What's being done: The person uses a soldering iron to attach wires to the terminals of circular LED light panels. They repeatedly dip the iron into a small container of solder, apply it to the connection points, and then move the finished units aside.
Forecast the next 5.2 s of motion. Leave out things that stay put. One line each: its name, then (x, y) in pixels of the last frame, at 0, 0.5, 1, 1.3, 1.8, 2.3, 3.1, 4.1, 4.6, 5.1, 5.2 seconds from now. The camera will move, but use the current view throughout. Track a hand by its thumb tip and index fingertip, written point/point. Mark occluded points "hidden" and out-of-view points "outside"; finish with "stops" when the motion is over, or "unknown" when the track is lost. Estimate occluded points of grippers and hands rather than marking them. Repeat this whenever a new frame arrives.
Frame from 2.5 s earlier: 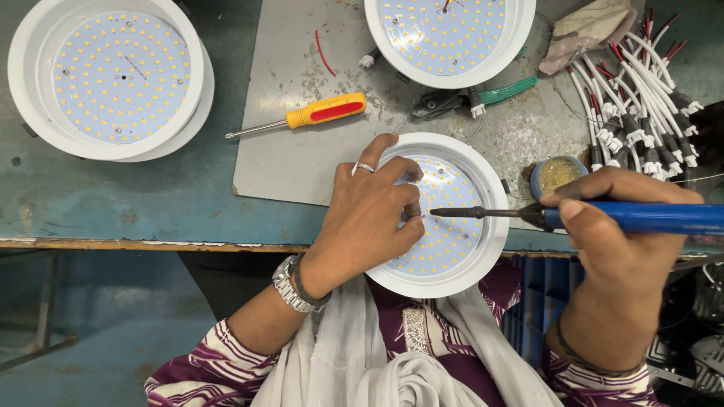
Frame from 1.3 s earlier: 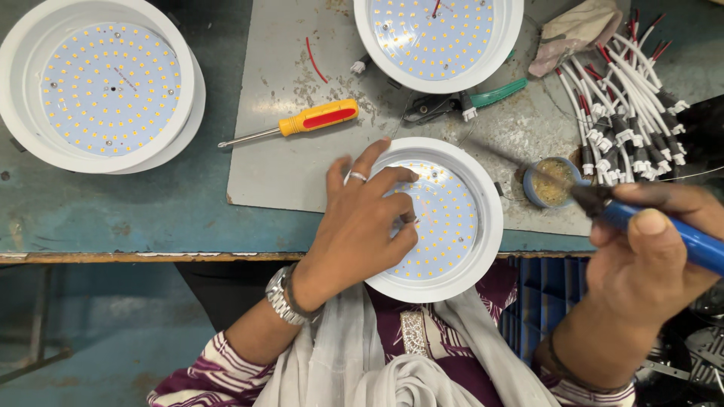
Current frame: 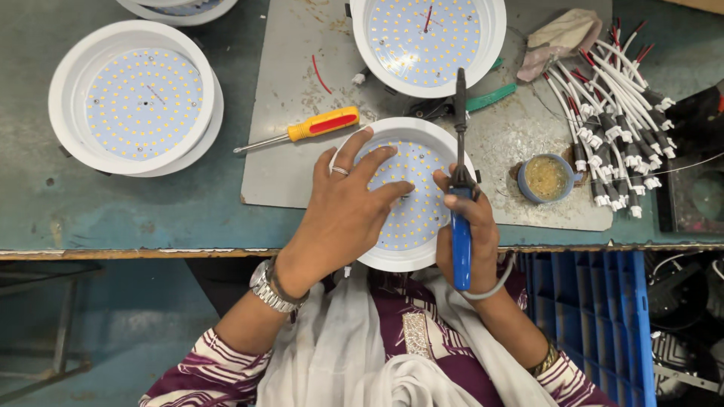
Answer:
blue soldering iron: (462, 198) (473, 189) (474, 173) (470, 169) (588, 187) (582, 178) (513, 196) (611, 171) (634, 133) (665, 264) (652, 252)
round white LED panel: (402, 194) (406, 199) (406, 191) (406, 188) (406, 189) (409, 231) (429, 229) (427, 228) (421, 234) (414, 238) (414, 237)
small blue flux cup: (545, 179) (545, 179) (545, 179) (545, 179) (545, 179) (538, 182) (456, 226) (522, 189) (524, 153) stops
left hand: (391, 201)/(403, 190) (404, 216)/(408, 209) (404, 195)/(408, 191) (402, 197)/(401, 194) (399, 198)/(394, 195) (398, 232)/(401, 227) (421, 235)/(421, 229) (425, 233)/(423, 226) (412, 239)/(409, 235) (404, 242)/(402, 236) (405, 241)/(403, 235)
right hand: (456, 222)/(450, 199) (464, 213)/(465, 187) (468, 200)/(467, 173) (462, 199)/(462, 169) (554, 210)/(581, 187) (517, 204)/(577, 172) (463, 261)/(497, 207) (516, 217)/(592, 173) (567, 164)/(639, 129) (675, 253)/(665, 255) (661, 243)/(646, 247)

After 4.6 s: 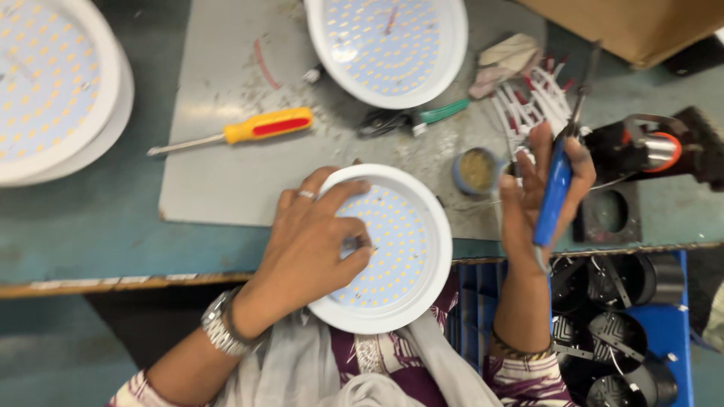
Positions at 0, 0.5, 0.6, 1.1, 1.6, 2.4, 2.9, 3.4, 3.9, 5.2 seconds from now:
blue soldering iron: (562, 158) (577, 271) (567, 261) (568, 252) (561, 246) (610, 260) (525, 275) (516, 271) (524, 269) (517, 263)
round white LED panel: (373, 249) (360, 253) (361, 252) (363, 250) (365, 248) (375, 244) (385, 241) stops
right hand: (506, 181)/(566, 155) (584, 262)/(576, 262) (575, 253)/(562, 255) (574, 239)/(568, 243) (559, 233)/(552, 233) (629, 254)/(631, 253) (532, 262)/(524, 258) (518, 259)/(511, 256) (530, 257)/(521, 254) (519, 250)/(511, 250)

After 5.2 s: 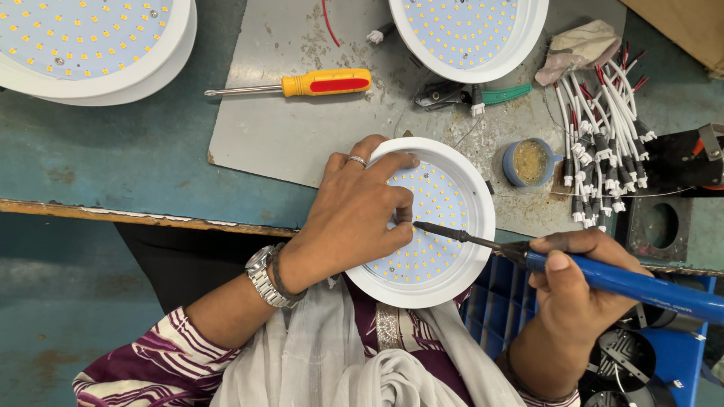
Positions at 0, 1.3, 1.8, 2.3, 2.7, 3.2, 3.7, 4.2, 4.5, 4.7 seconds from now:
blue soldering iron: (554, 263) (662, 269) (646, 244) (631, 220) (632, 268) (569, 228) (468, 210) (461, 233) stops
round white LED panel: (415, 223) (410, 224) outside outside outside outside hidden hidden hidden hidden
round white LED panel: (467, 16) (467, 16) (467, 16) (467, 16) outside (418, 186) (405, 182) stops
left hand: (400, 230)/(398, 225) (378, 186)/(374, 171) outside unknown
right hand: (561, 250)/(549, 250) (685, 276)/(671, 263) unknown

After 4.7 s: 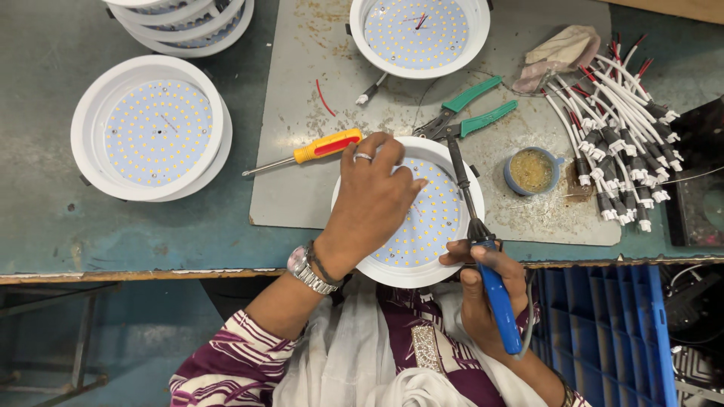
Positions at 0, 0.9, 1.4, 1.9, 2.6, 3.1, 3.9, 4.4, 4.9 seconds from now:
blue soldering iron: (484, 249) (607, 177) (577, 152) (615, 149) (527, 189) (505, 194) (500, 197) (610, 175) (631, 156)
small blue flux cup: (531, 172) (531, 172) (530, 173) (539, 177) (468, 231) (457, 225) (453, 221) (524, 197) (532, 164)
left hand: (419, 183)/(402, 182) (401, 217)/(394, 213) (409, 228)/(401, 218) (407, 205)/(397, 204) (414, 215)/(411, 209) (421, 222)/(418, 219) (422, 220)/(418, 216) (415, 217)/(414, 217) (411, 217)/(409, 218)
right hand: (465, 276)/(478, 253) (566, 198)/(599, 175) (511, 187)/(572, 148) (517, 186)/(604, 151) (461, 249)/(522, 186) (454, 250)/(492, 196) (452, 245)/(484, 199) (510, 218)/(591, 180) (569, 185)/(643, 155)

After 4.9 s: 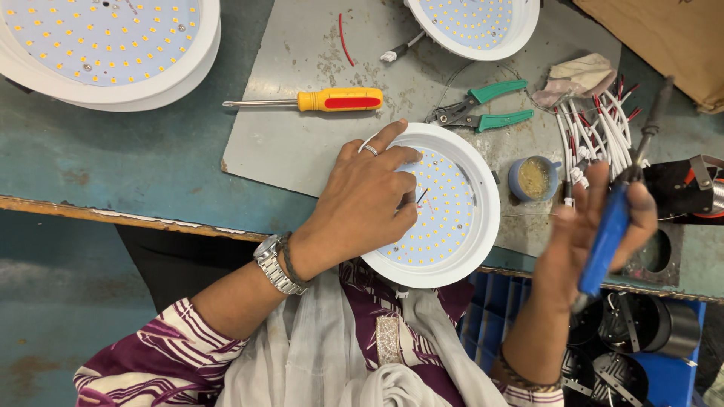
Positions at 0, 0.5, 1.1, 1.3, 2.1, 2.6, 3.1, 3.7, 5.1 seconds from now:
blue soldering iron: (622, 194) (591, 259) (569, 249) (567, 250) (566, 244) (573, 246) (590, 249) (596, 234) (514, 186)
round white LED panel: (423, 206) (424, 205) (424, 205) (424, 205) (422, 203) (422, 203) (422, 203) (417, 207) (414, 181)
left hand: (406, 204)/(402, 205) (409, 204)/(407, 199) (409, 204)/(408, 196) (408, 205)/(408, 197) (407, 202)/(405, 197) (406, 203)/(405, 199) (406, 203)/(403, 199) (398, 299)/(396, 261) (408, 169)/(412, 165)
right hand: (561, 208)/(629, 196) (620, 257)/(606, 257) (578, 239)/(569, 239) (575, 238)/(569, 238) (571, 231)/(569, 235) (579, 233)/(578, 235) (608, 239)/(598, 239) (630, 248)/(613, 233) (463, 218)/(505, 188)

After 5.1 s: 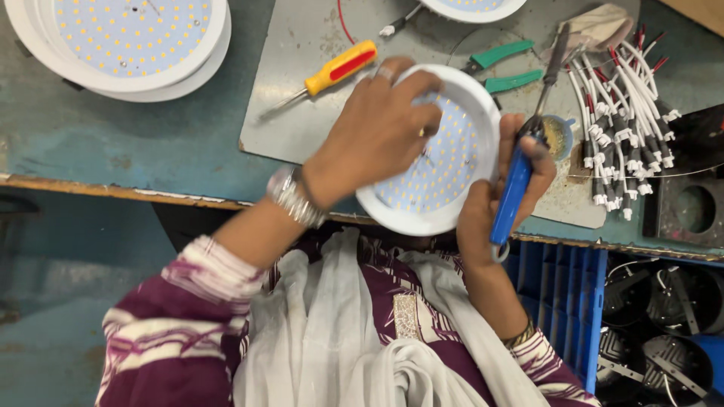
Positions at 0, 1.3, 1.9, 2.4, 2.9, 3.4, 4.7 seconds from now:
blue soldering iron: (528, 147) (633, 185) (723, 294) (723, 301) (574, 152) (560, 182) (557, 176)
round white LED panel: (424, 150) (419, 168) (419, 168) (419, 168) (457, 138) (426, 157) (430, 151)
left hand: (417, 138)/(421, 134) (407, 294)/(409, 287) (466, 330)/(456, 321) (572, 30)/(592, 46) (488, 13)/(498, 35) outside (405, 114)/(428, 102)
right hand: (479, 187)/(517, 148) (561, 194)/(639, 182) (668, 240)/outside (668, 238)/outside (503, 164)/(573, 138) (481, 178)/(555, 176) (479, 183)/(553, 169)

